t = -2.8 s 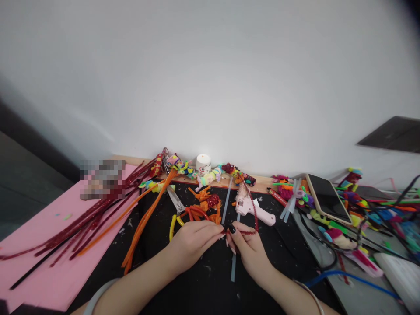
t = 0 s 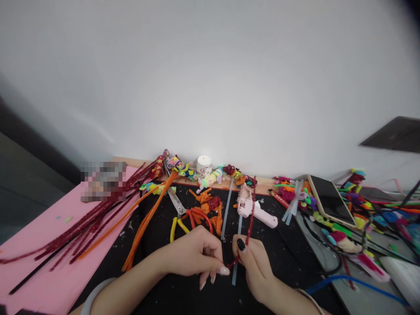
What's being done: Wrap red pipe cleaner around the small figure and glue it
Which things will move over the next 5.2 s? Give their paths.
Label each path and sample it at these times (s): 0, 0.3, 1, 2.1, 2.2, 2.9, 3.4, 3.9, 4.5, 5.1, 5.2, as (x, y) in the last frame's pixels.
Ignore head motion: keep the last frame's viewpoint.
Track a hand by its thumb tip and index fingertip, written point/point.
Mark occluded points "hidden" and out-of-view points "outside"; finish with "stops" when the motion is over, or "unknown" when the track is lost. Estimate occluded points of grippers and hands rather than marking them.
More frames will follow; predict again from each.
sparkly dark red pipe cleaner: (249, 233) (256, 227) (261, 219) (257, 222) (254, 219) (258, 222) (263, 217) (265, 224) (258, 216) (233, 186) (239, 188)
left hand: (230, 273)/(216, 275) (234, 270)/(222, 273) (226, 236)/(215, 245) (224, 250)/(213, 254) (225, 265)/(214, 263) (225, 239)/(216, 247) (230, 248)/(227, 242) (229, 232)/(225, 228) (224, 231)/(221, 226) (220, 228)/(213, 222) (216, 220)/(209, 216)
right hand: (240, 243)/(243, 267) (240, 236)/(240, 258) (237, 231)/(236, 249) (231, 235)/(229, 250) (227, 241)/(227, 257) (232, 236)/(227, 242) (236, 229)/(233, 243) (233, 232)/(230, 242) (240, 219)/(238, 230) (230, 199)/(231, 209) (245, 193)/(240, 191)

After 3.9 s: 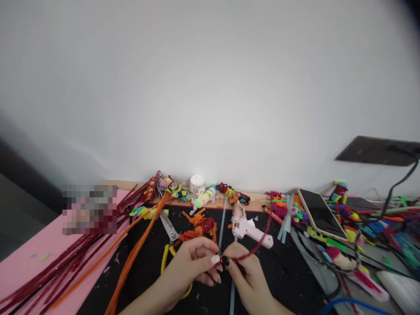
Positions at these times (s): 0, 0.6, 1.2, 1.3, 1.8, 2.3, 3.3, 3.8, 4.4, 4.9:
sparkly dark red pipe cleaner: (258, 245) (250, 236) (224, 206) (230, 208) (217, 192) (222, 196) (229, 204) stops
pale pink hot glue gun: (248, 229) (248, 229) (248, 229) (248, 229) (246, 228) (247, 231) (238, 237) stops
left hand: (222, 257)/(219, 253) (217, 257)/(215, 251) (214, 253)/(206, 246) (209, 245)/(202, 241) (199, 224)/(193, 222) (199, 226)/(194, 226) (202, 230)/(195, 230) stops
right hand: (227, 257)/(224, 269) (233, 242)/(232, 253) (222, 220)/(224, 230) (236, 213)/(231, 211) (254, 239)/(248, 220) (239, 241)/(243, 247) (232, 244)/(226, 245) (233, 244)/(231, 247) stops

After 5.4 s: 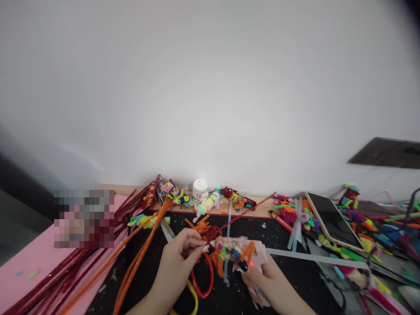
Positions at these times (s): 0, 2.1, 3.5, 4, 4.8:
sparkly dark red pipe cleaner: (239, 216) (236, 214) (232, 208) (239, 219) (235, 251)
pale pink hot glue gun: (249, 251) (251, 251) (247, 243) stops
left hand: (206, 246)/(202, 244) (204, 244)/(199, 241) (201, 238)/(194, 236) (205, 246)/(201, 246) (206, 245)/(198, 242)
right hand: (241, 260)/(234, 258) (240, 260)/(242, 263) (249, 254)/(245, 244) (261, 247)/(259, 229) (250, 263)/(236, 255)

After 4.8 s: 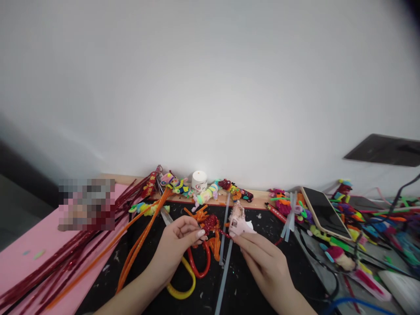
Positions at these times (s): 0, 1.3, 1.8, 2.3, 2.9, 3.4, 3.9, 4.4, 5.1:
sparkly dark red pipe cleaner: (231, 236) (230, 259) (227, 264) (227, 269) (226, 272) (226, 274) (220, 267) stops
left hand: (204, 231)/(197, 228) (208, 234)/(200, 235) (213, 242)/(202, 244) (213, 244)/(203, 245) (216, 248)/(207, 250) (217, 253)/(207, 255) stops
right hand: (245, 247)/(232, 239) (226, 265)/(212, 264) (223, 270)/(208, 270) (217, 276)/(211, 260) (220, 274)/(212, 272) (220, 277)/(219, 283) (220, 278)/(222, 286) stops

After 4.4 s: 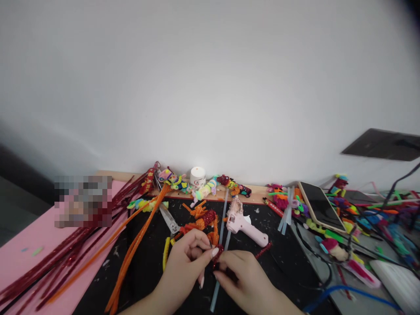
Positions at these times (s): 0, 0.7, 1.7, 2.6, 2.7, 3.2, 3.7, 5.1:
left hand: (218, 247)/(207, 249) (219, 247)/(208, 251) (219, 247)/(209, 250) (217, 247)/(208, 249) (217, 246)/(208, 248) (215, 239)/(205, 238) (216, 242)/(209, 237) (217, 245)/(214, 246)
right hand: (219, 270)/(221, 278) (220, 271)/(220, 278) (220, 270)/(221, 278) (220, 268)/(221, 275) (221, 267)/(221, 274) (224, 263)/(217, 258) (224, 262)/(219, 264) (225, 265)/(221, 270)

